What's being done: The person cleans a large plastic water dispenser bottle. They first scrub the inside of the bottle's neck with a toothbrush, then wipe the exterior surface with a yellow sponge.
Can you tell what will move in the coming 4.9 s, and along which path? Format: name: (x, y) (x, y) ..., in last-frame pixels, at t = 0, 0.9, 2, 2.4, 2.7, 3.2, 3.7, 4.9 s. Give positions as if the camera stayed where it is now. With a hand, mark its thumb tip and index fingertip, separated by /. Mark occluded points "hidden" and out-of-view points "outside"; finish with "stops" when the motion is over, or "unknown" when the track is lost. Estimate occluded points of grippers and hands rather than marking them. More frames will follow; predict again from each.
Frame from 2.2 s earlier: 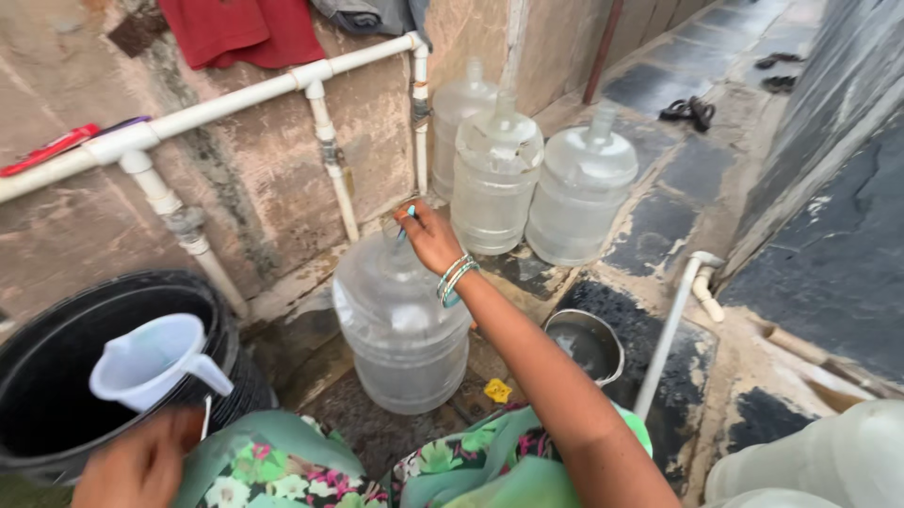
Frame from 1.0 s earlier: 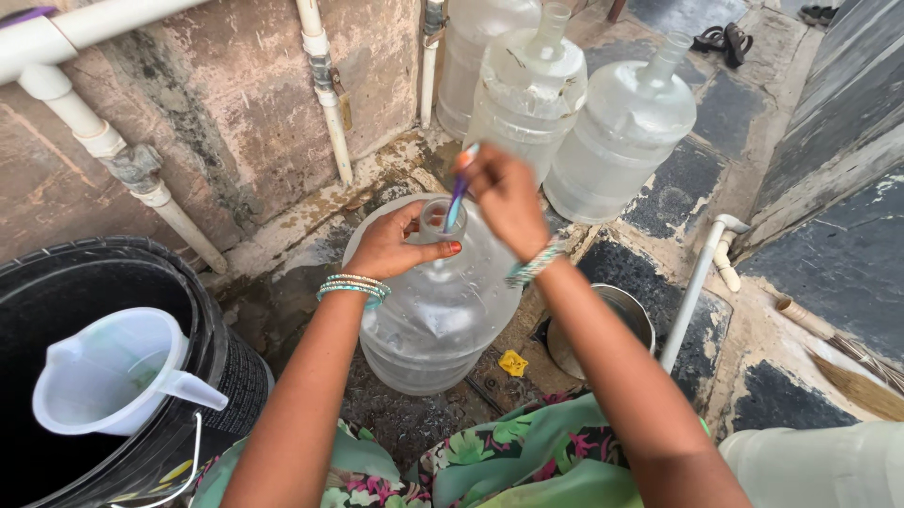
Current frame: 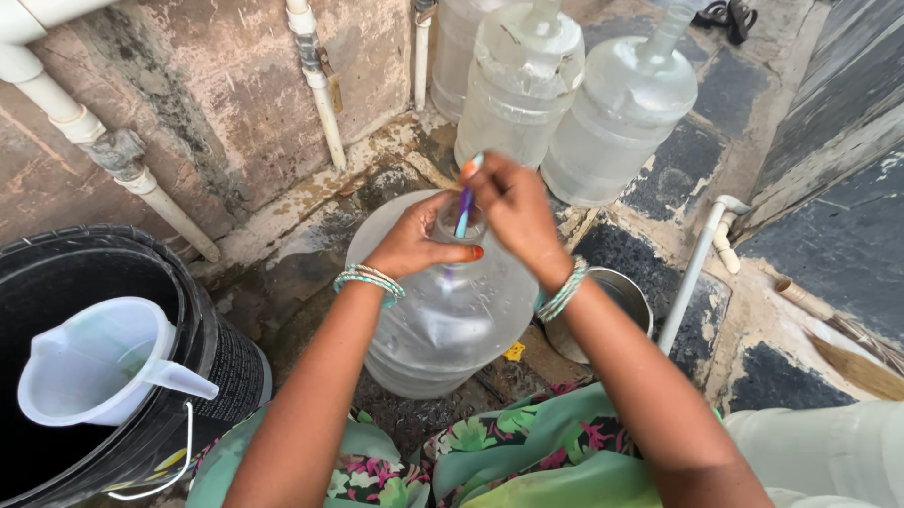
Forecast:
purple and teal toothbrush: (465, 210) (442, 207) (477, 176) (479, 168) (443, 211) (442, 204) (433, 198) (428, 202)
large clear plastic water bottle: (442, 296) (432, 288) (445, 283) (441, 283) (437, 285) (438, 283) (429, 286) (427, 285)
left hand: (476, 258)/(481, 207) (448, 259)/(458, 216) (463, 265)/(477, 219) (457, 257)/(468, 215) (446, 255)/(459, 205) (450, 261)/(464, 213) (453, 242)/(438, 185) (458, 246)/(456, 196)
right hand: (467, 167)/(472, 186) (441, 160)/(445, 181) (485, 125)/(485, 154) (500, 116)/(491, 138) (437, 165)/(446, 187) (439, 150)/(444, 184) (425, 147)/(434, 166) (427, 152)/(429, 172)

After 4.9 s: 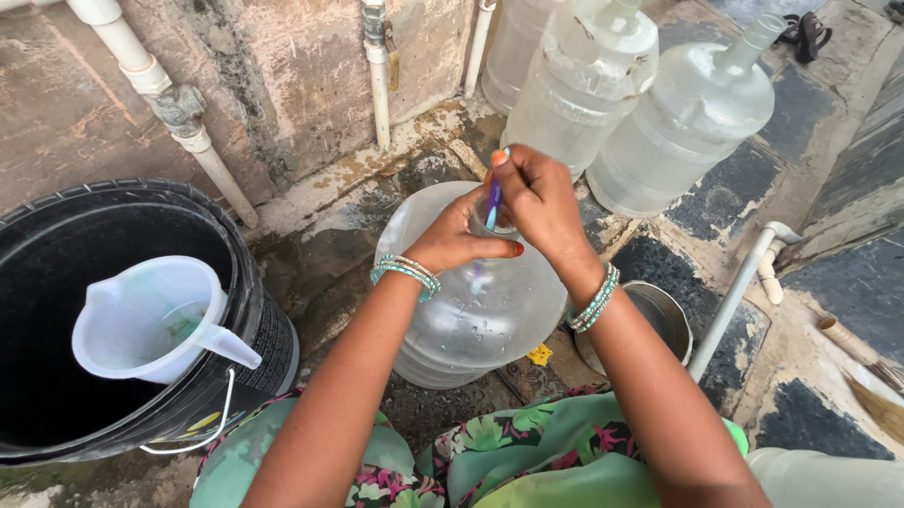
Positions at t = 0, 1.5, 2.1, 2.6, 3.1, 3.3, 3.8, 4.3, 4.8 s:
purple and teal toothbrush: (493, 206) (473, 198) (469, 206) (474, 216) (468, 214) (501, 185) (482, 204) (468, 214) (441, 204)
large clear plastic water bottle: (470, 285) (457, 290) (458, 290) (459, 292) (459, 293) (463, 292) (460, 293) (461, 294) (455, 305)
left hand: (513, 253)/(515, 200) (492, 253)/(495, 203) (490, 253)/(493, 200) (489, 255)/(496, 197) (486, 255)/(493, 195) (489, 256)/(493, 210) (486, 256)/(490, 203) (480, 253)/(488, 201) (452, 297)/(421, 200)
right hand: (502, 155)/(497, 176) (476, 148)/(493, 171) (466, 154)/(480, 181) (467, 155)/(480, 176) (463, 162)/(476, 185) (520, 123)/(511, 150) (482, 146)/(484, 180) (459, 167)/(473, 185) (446, 199)/(453, 196)

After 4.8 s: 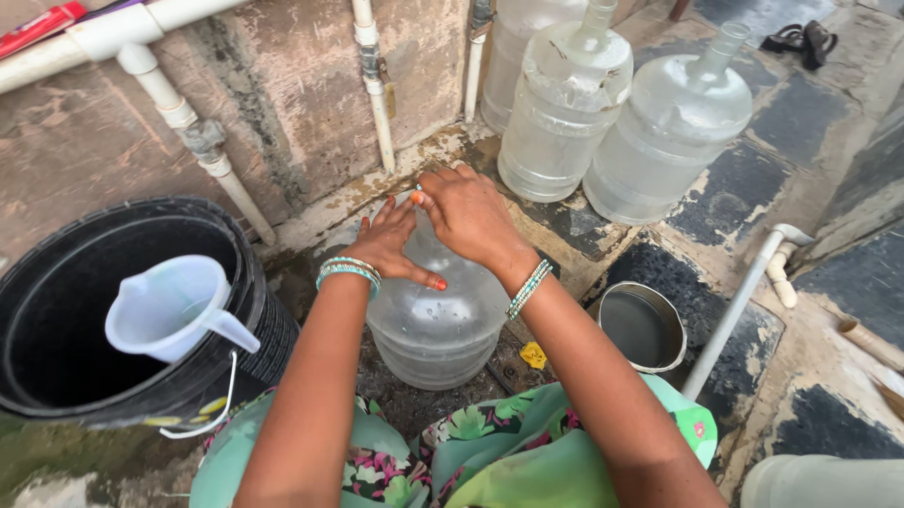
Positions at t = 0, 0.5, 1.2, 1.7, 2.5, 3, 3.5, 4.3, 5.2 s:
purple and teal toothbrush: (420, 205) (425, 197) (447, 223) (442, 215) (445, 188) (447, 188) (443, 193) (456, 188) (435, 234)
left hand: (441, 293)/(415, 208) (384, 228)/(337, 188) (446, 305)/(426, 222) (439, 320)/(420, 228) (432, 318)/(421, 225) (432, 317)/(417, 225) (467, 268)/(414, 218) (441, 318)/(434, 221) (429, 333)/(427, 228)
right hand: (423, 200)/(430, 198) (425, 190)/(434, 191) (437, 179)/(440, 189) (428, 170)/(437, 192) (451, 153)/(455, 168) (447, 160)/(456, 174) (439, 160)/(449, 171) (469, 122)/(467, 153) (419, 191)/(433, 211)

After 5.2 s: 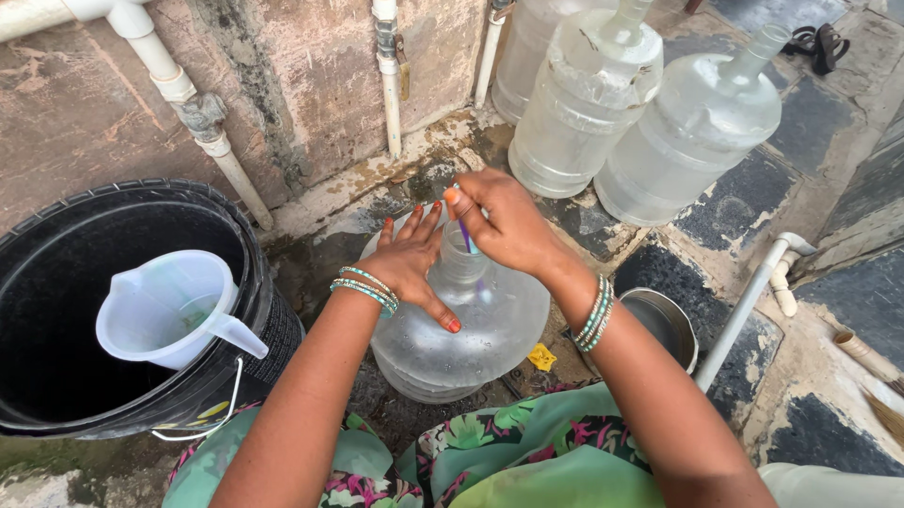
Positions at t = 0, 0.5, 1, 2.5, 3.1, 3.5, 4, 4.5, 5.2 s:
purple and teal toothbrush: (465, 234) (471, 226) (496, 205) (478, 217) (487, 220) (438, 235) (449, 212) (462, 245) (495, 228)
left hand: (447, 335)/(445, 220) (446, 335)/(442, 223) (474, 313)/(446, 200) (457, 296)/(480, 227) (449, 296)/(469, 228) (442, 293)/(455, 235) (483, 288)/(467, 215) (469, 296)/(465, 228) (479, 295)/(491, 237)
right hand: (451, 187)/(462, 208) (471, 189)/(473, 205) (511, 156)/(503, 179) (478, 164)/(481, 192) (492, 158)/(487, 185) (417, 202)/(441, 216) (429, 202)/(451, 202) (430, 184)/(445, 204) (510, 184)/(496, 207)

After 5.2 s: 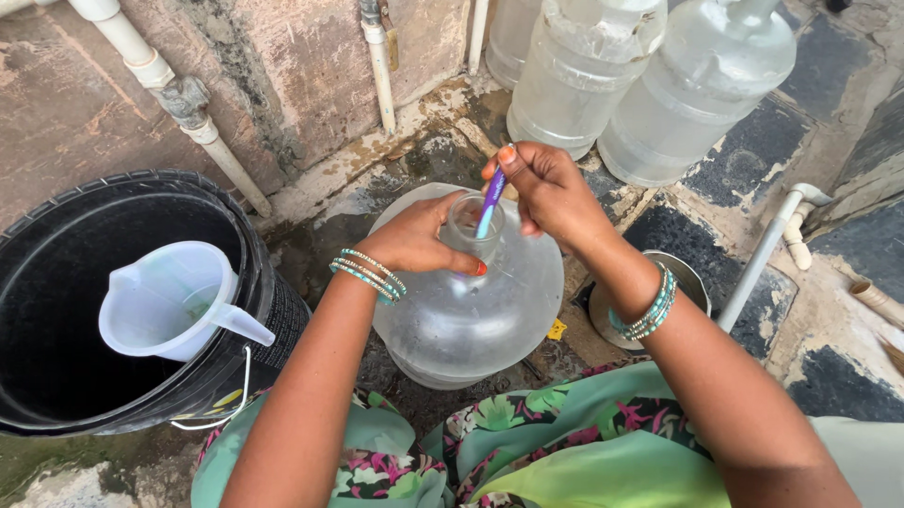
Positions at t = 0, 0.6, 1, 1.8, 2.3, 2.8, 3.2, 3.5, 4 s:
purple and teal toothbrush: (490, 202) (446, 201) (446, 205) (478, 199) (506, 196) (500, 211) (495, 225) (537, 203) (534, 200)
large clear plastic water bottle: (465, 286) (462, 285) (459, 284) (451, 251) (458, 246) (473, 262) (475, 256) (477, 252) (478, 249)
left hand: (478, 272)/(487, 211) (482, 287)/(451, 164) (483, 291)/(458, 173) (474, 263)/(467, 181) (483, 258)/(491, 180) (472, 284)/(484, 236) (484, 275)/(499, 192) (492, 273)/(497, 189) (491, 271)/(494, 185)
right hand: (504, 154)/(491, 180) (440, 194)/(451, 189) (442, 207)/(444, 192) (493, 141)/(480, 167) (542, 145)/(515, 175) (474, 211)/(488, 218) (481, 171)/(487, 200) (555, 122)/(533, 175) (570, 141)/(552, 186)

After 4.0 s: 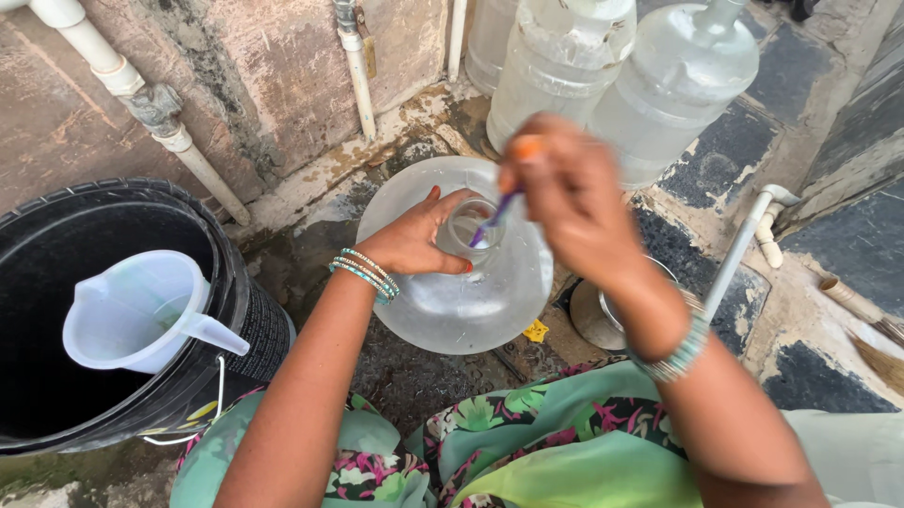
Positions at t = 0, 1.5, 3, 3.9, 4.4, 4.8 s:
purple and teal toothbrush: (500, 206) (471, 193) (484, 214) (486, 193) (468, 208) (454, 221)
left hand: (468, 276)/(470, 192) (464, 270)/(470, 195) (473, 276)/(483, 213) (506, 262)/(476, 191) (465, 270)/(473, 196) (474, 256)/(472, 197)
right hand: (532, 149)/(518, 193) (483, 155)/(461, 162) (431, 164)/(425, 172) (485, 148)/(459, 162) (462, 167)/(447, 165) (446, 188)/(451, 191)

